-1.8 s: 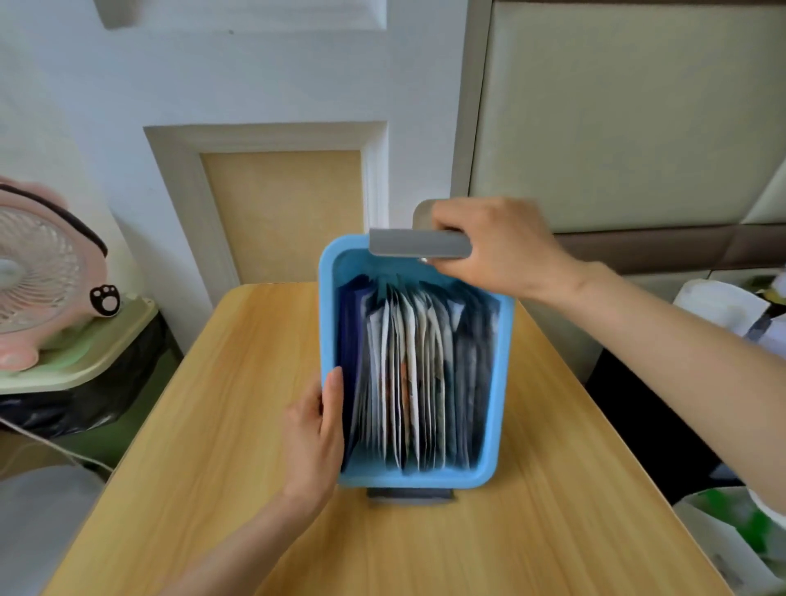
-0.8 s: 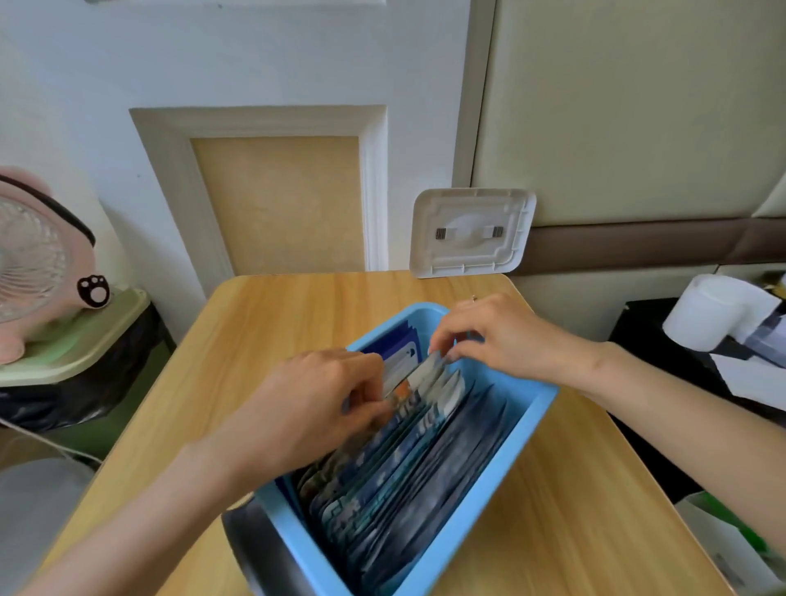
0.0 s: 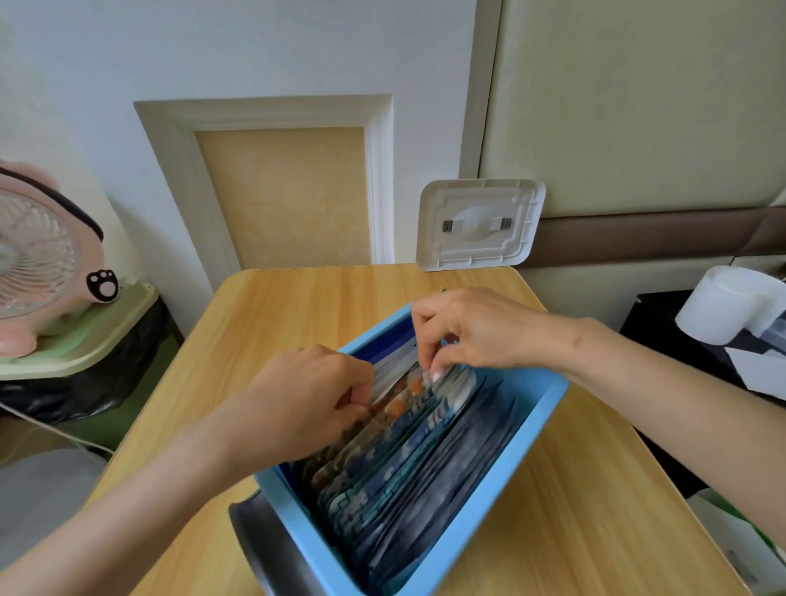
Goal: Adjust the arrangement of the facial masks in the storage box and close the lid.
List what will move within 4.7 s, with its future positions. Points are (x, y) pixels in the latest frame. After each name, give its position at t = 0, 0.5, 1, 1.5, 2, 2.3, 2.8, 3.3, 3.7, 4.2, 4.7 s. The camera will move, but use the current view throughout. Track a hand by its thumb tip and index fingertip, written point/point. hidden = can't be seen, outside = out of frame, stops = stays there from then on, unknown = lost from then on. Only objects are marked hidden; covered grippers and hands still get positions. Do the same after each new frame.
left hand: (374, 394)/(359, 405) (397, 392)/(371, 392) (403, 414)/(383, 423) (413, 418)/(389, 408) (413, 426)/(400, 405) (395, 425)/(406, 408) (433, 471)/(425, 433) (405, 425)/(396, 423) (407, 420)/(407, 399) (408, 446)/(387, 422) (380, 480)/(381, 440)
right hand: (422, 375)/(424, 375) (421, 377)/(421, 378) (428, 374)/(432, 375) (447, 372)/(445, 369) (452, 369)/(449, 361) (472, 371)/(470, 370) (467, 381)/(467, 373) (450, 362)/(461, 364) (452, 382)/(446, 377) (422, 399)/(410, 396) (392, 419)/(393, 423)

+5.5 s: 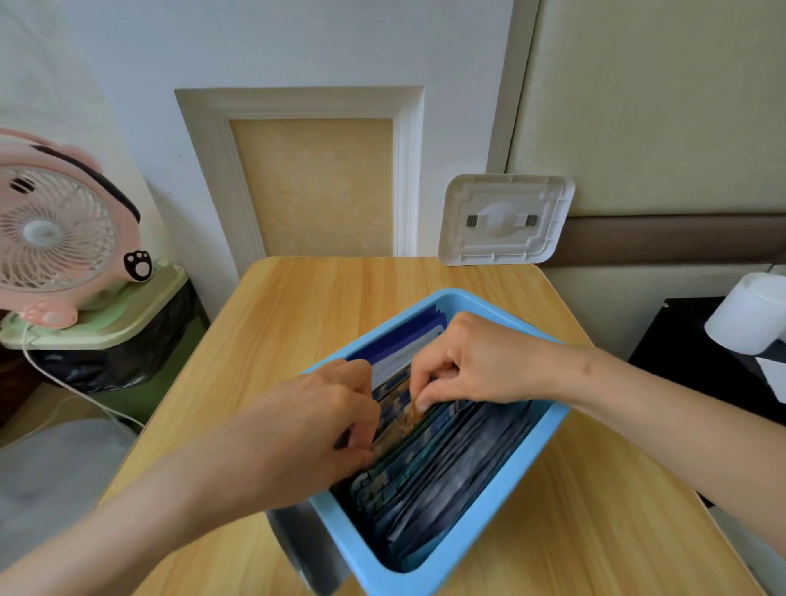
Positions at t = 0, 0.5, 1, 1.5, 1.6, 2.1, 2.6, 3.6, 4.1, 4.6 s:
left hand: (394, 447)/(364, 449) (336, 385)/(323, 384) (342, 418)/(339, 424) (388, 395)/(369, 401) (392, 394)/(373, 398) (393, 402)/(374, 400) (370, 437)/(352, 439) (374, 443)/(362, 447) (383, 433)/(372, 436) (384, 453)/(396, 450)
right hand: (411, 402)/(413, 406) (435, 360)/(426, 364) (442, 385)/(425, 413) (410, 372)/(408, 369) (411, 380)/(409, 381) (443, 369)/(440, 374) (432, 368)/(430, 373) (434, 388)/(427, 384) (441, 388)/(431, 387) (451, 402)/(448, 409)

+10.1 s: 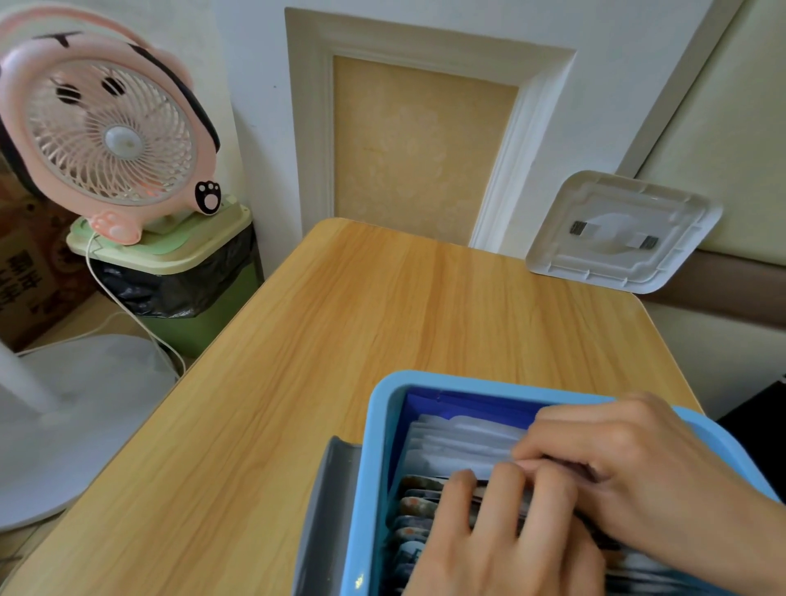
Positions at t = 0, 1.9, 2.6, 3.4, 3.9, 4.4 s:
stack of facial mask packets: (516, 522) (541, 558) (541, 558) (516, 524) (508, 512) (503, 501)
left hand: (530, 507)/(536, 552) (501, 333)/(460, 331) (443, 412)/(457, 404) (464, 439)/(458, 434) (466, 371)/(451, 371) (449, 446)/(446, 435)
right hand: (506, 490)/(514, 523) (674, 425)/(645, 425) (647, 441)/(660, 420) (615, 460)/(628, 468) (625, 478)/(626, 482) (600, 475)/(607, 492)

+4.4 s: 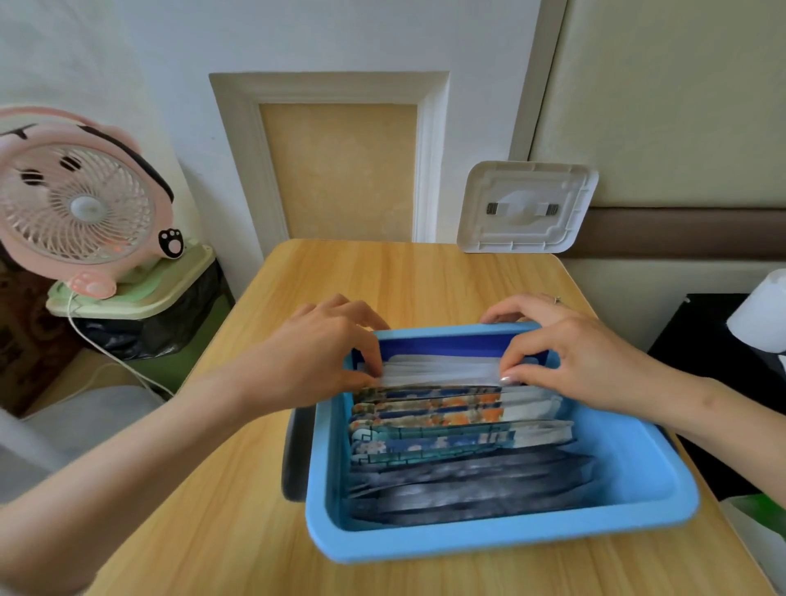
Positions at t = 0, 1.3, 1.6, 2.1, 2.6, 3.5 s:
white box lid with gray handle: (526, 208) (526, 208) (523, 207) (519, 214) (470, 365) (480, 412)
stack of facial mask packets: (459, 434) (447, 420) (447, 420) (447, 420) (447, 420) hidden
left hand: (386, 380)/(385, 375) (472, 232)/(467, 220) (443, 207)/(439, 213) (427, 170)/(452, 212) (347, 323)/(358, 329) (343, 401)/(345, 401)
right hand: (498, 378)/(500, 387) (502, 242)/(504, 232) (520, 197)/(524, 141) (510, 221)/(490, 211) (578, 351)/(571, 312) (619, 421)/(600, 388)

